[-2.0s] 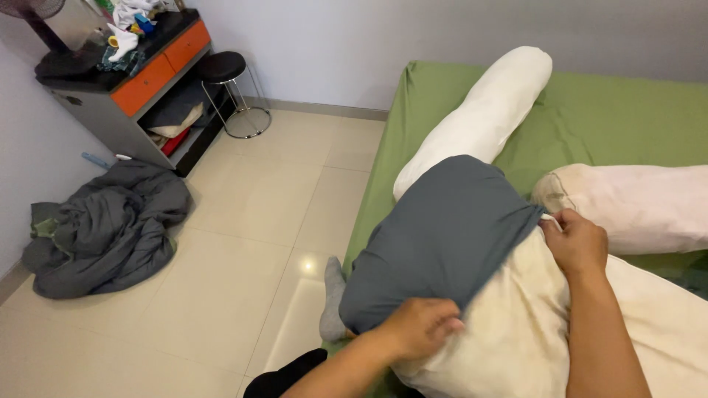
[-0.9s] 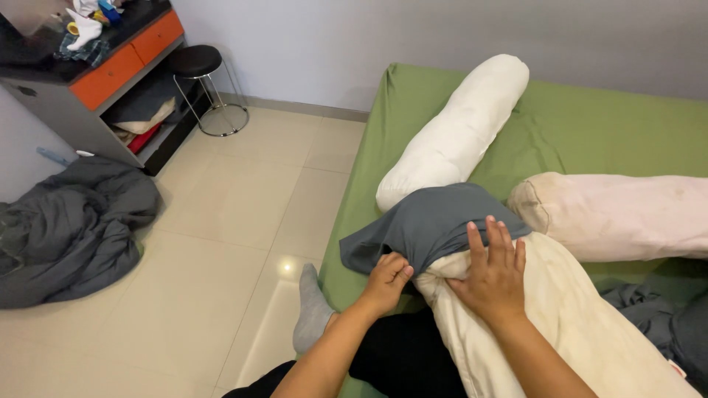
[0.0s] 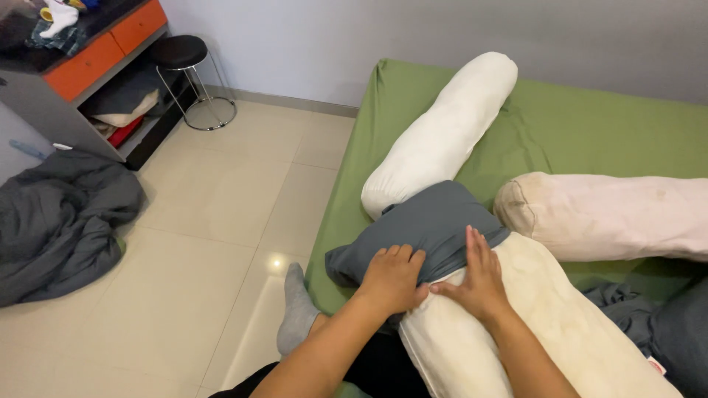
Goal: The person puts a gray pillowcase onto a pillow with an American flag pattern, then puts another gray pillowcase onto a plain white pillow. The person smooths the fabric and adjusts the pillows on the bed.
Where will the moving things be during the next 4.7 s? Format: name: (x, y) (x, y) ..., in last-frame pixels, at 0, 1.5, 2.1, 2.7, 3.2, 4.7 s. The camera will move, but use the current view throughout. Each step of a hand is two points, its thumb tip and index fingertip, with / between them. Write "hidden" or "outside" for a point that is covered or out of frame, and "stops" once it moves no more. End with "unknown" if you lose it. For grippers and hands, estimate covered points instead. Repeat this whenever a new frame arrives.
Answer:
gray pillowcase: (420, 230) hidden (443, 188) (347, 233) (392, 274) (380, 294)
cream rectangular pillow: (525, 321) (535, 329) (546, 293) (442, 329) (452, 348) (457, 316)
right hand: (437, 290)/(474, 224) (539, 261)/(543, 267) (533, 320)/(558, 311) (408, 269)/(392, 241) (467, 380)/(432, 360) (319, 260)/(319, 240)

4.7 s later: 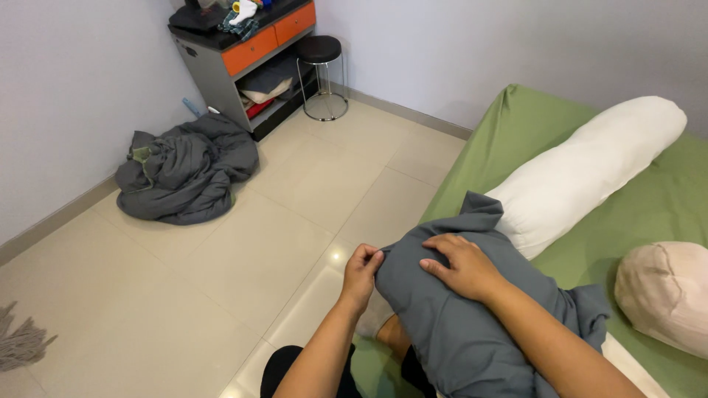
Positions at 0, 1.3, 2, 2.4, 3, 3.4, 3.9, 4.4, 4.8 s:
gray pillowcase: (476, 315) (458, 320) (463, 320) (474, 325) (517, 317) (693, 217) (528, 317) (498, 333) (490, 331)
cream rectangular pillow: (564, 365) (548, 367) (568, 368) (581, 379) outside outside (652, 386) (615, 364) (613, 363)
left hand: (381, 254)/(383, 257) (382, 291)/(384, 285) (397, 337)/(390, 337) (392, 337)/(387, 331) (428, 337)/(422, 302) (510, 304)/(508, 258) (456, 272)/(458, 255) (426, 294)/(424, 294) (437, 323)/(424, 314)
right hand: (424, 263)/(427, 245) (444, 279)/(443, 277) (430, 266)/(431, 263) (477, 298)/(466, 285) (586, 272)/(595, 296) outside (549, 294)/(555, 272) (452, 294)/(442, 276) (455, 281)/(459, 277)

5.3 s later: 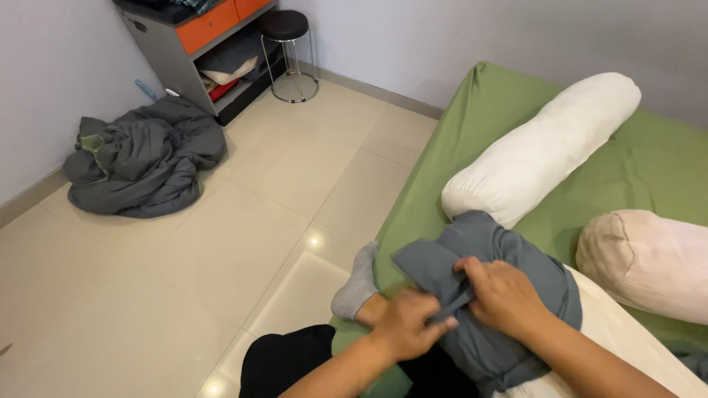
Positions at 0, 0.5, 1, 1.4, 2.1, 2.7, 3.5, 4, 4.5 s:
gray pillowcase: (487, 293) (492, 299) (492, 305) (493, 313) (450, 279) (435, 288) (401, 292) (416, 303) (417, 266)
cream rectangular pillow: (597, 348) (604, 352) (623, 367) (623, 388) (579, 354) (567, 351) (544, 342) (541, 355) (552, 303)
left hand: (447, 321)/(424, 314) (453, 352)/(436, 339) (411, 300)/(420, 268) (440, 308)/(440, 276) (352, 195)/(352, 211) (340, 194)/(343, 202) (357, 241)/(348, 229) (368, 275)/(341, 248) (327, 245)/(326, 240)
right hand: (471, 295)/(461, 271) (490, 311)/(486, 295) (526, 352)/(512, 316) (562, 365)/(547, 332) outside/(555, 394) outside/(500, 385) (461, 253)/(451, 239) (515, 279)/(511, 260) (566, 235)/(565, 248)

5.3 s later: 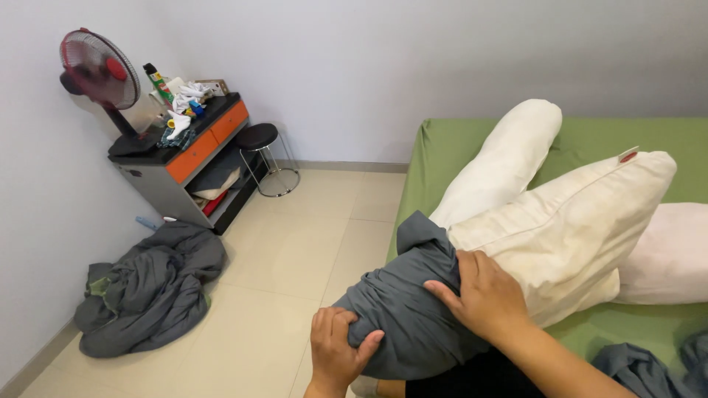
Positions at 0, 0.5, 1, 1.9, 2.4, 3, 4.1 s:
gray pillowcase: (404, 304) (486, 284) (483, 293) (432, 313) (444, 304) (457, 308) (443, 281)
cream rectangular pillow: (548, 243) (551, 285) (546, 280) (540, 273) (566, 311) (606, 347) (561, 204)
left hand: (381, 330)/(354, 318) (388, 368)/(350, 367) (378, 382)/(341, 368) (349, 358)/(339, 335) (417, 360)/(395, 318) (415, 363)/(396, 322) unknown

